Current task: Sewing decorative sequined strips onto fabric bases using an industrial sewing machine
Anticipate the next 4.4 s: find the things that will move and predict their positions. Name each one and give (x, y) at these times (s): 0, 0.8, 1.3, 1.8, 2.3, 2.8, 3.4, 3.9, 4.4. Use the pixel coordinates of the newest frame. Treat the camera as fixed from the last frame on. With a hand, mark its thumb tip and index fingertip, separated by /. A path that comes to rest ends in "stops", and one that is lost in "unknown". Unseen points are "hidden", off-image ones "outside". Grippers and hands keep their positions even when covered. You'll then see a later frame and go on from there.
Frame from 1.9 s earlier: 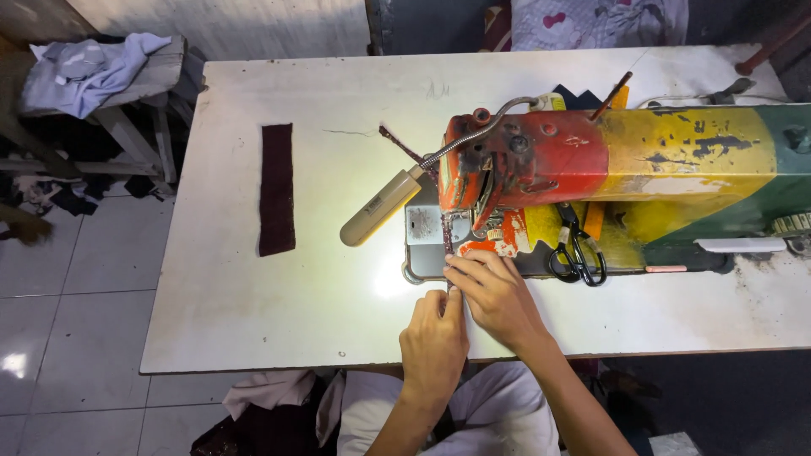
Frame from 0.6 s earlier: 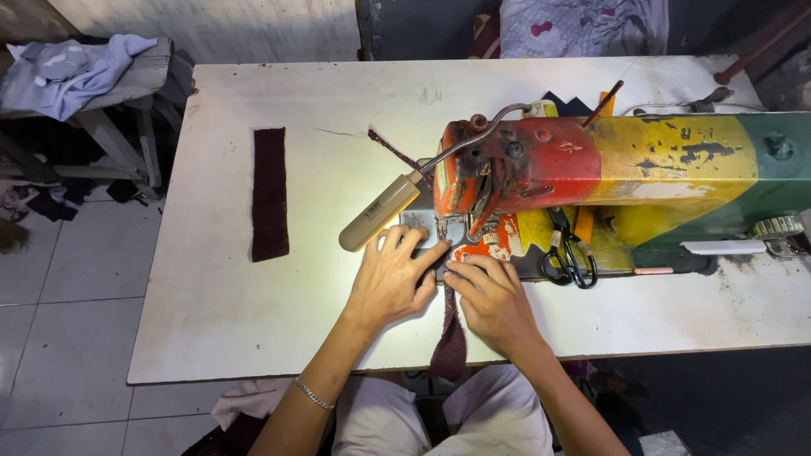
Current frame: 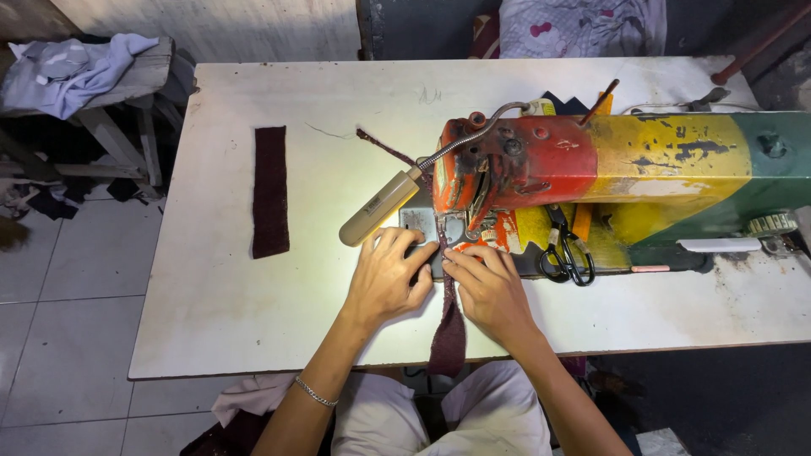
left hand: (428, 268)/(436, 249) (428, 270)/(436, 247) (427, 271)/(437, 245) (426, 274)/(435, 256) (453, 291)/(433, 269) (447, 289)/(434, 277) (441, 295)/(443, 279) (439, 296)/(441, 290) (451, 300)/(444, 299)
right hand: (467, 274)/(444, 266) (464, 270)/(441, 252) (464, 270)/(439, 249) (461, 282)/(463, 269) (453, 335)/(459, 299) (453, 342)/(459, 305) (454, 358)/(455, 366) (461, 362)/(460, 368) (469, 335)/(466, 349)

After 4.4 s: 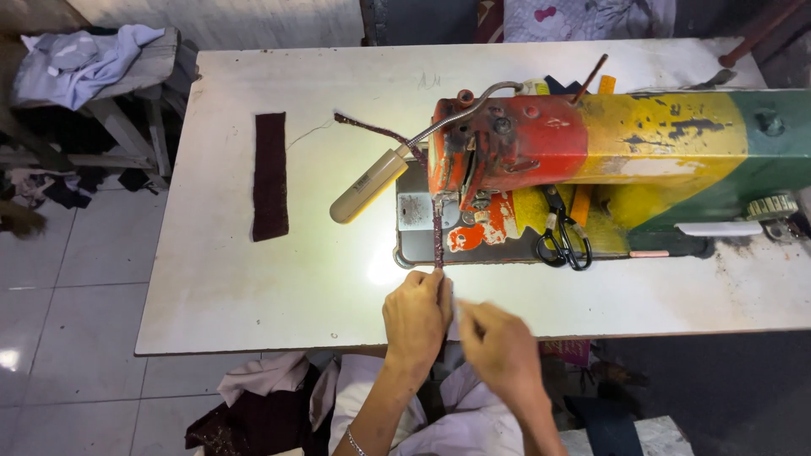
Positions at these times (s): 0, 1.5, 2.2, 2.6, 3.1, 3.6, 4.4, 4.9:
narrow maroon sequined fabric strip: (437, 225) (435, 216) (436, 210) (436, 206) (438, 209) stops
left hand: (447, 281)/(440, 281) (422, 258)/(438, 240) (422, 258)/(440, 230) (421, 257)/(440, 230) (419, 252)/(437, 229) (430, 254)/(423, 238) (436, 269)/(433, 264) (443, 273)/(444, 262)
right hand: (463, 315)/(461, 330) (459, 271)/(434, 269) (459, 262)/(436, 259) (459, 258)/(436, 251) (457, 255)/(441, 239) (449, 288)/(455, 259) (441, 316)/(436, 299) (446, 318)/(450, 322)

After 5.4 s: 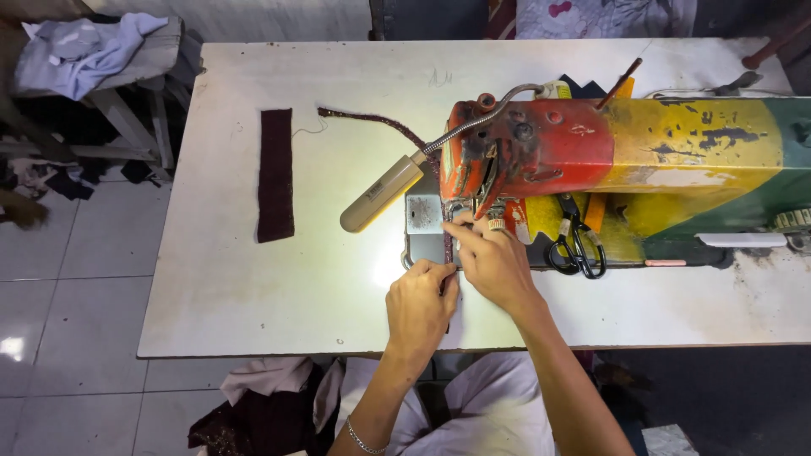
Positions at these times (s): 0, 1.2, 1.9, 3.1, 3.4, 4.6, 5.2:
left hand: (451, 279)/(455, 270) (438, 259)/(446, 235) (430, 256)/(445, 235) (438, 263)/(433, 254) (457, 269)/(449, 263) (445, 298)/(444, 281) (443, 316)/(453, 292)
right hand: (469, 245)/(447, 230) (467, 271)/(442, 264) (470, 263)/(444, 252) (449, 277)/(459, 278) (461, 275)/(461, 269) (454, 302)/(446, 291) (456, 311)/(452, 314)

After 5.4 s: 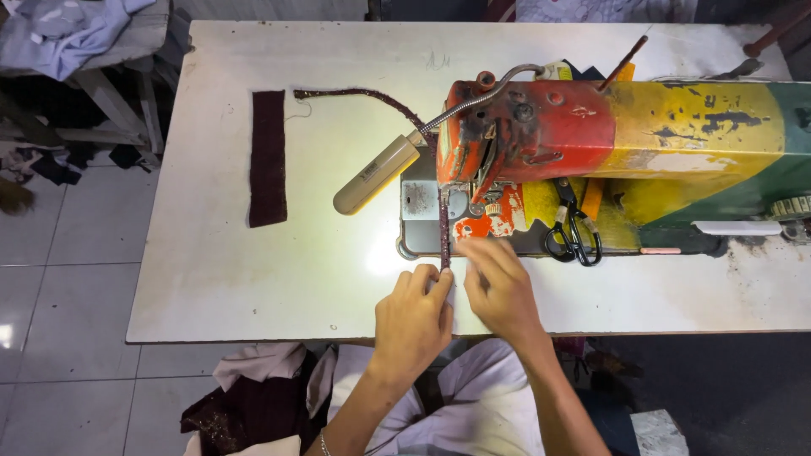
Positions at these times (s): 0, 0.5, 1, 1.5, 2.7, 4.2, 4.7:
narrow maroon sequined fabric strip: (444, 195) (445, 195) (444, 191) (418, 122) (411, 109) (396, 87) (391, 84)
left hand: (440, 304)/(450, 276) (443, 309)/(449, 272) (426, 250)/(450, 229) (428, 254)/(448, 225) (428, 252)/(449, 222) (418, 248)/(443, 227) (419, 249)/(440, 226)
right hand: (471, 262)/(453, 248) (463, 261)/(444, 246) (468, 284)/(443, 278) (468, 275)/(443, 271) (465, 255)/(444, 252) (474, 243)/(445, 228) (468, 244)/(444, 228)

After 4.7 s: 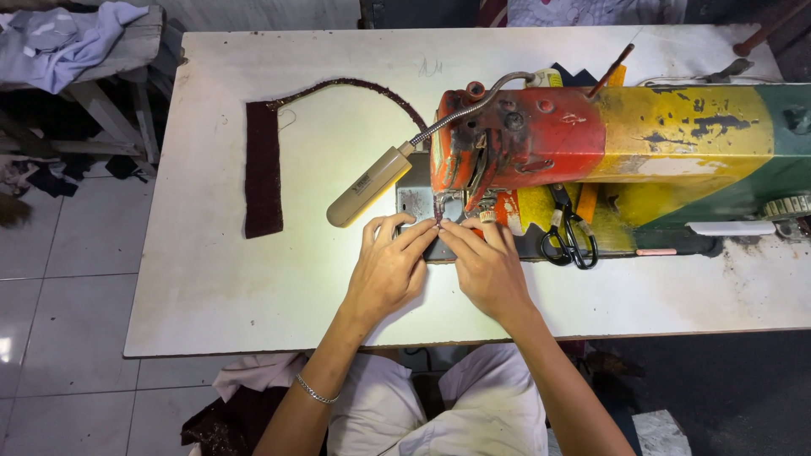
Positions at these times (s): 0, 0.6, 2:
narrow maroon sequined fabric strip: (385, 92) (376, 83) (383, 75)
left hand: (416, 256)/(437, 233) (416, 254)/(437, 226) (347, 114)/(357, 88)

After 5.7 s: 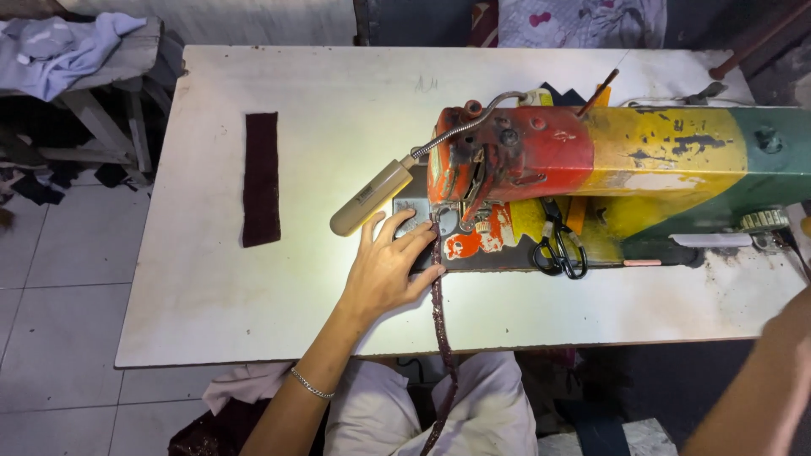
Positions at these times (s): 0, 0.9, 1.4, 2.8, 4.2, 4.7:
narrow maroon sequined fabric strip: (444, 342) (436, 306) (439, 293) (436, 267) (439, 257) (437, 255)
right hand: (802, 259)/(794, 266) (437, 308)/(440, 306) (435, 303)/(436, 289) (435, 295)/(435, 275) stops

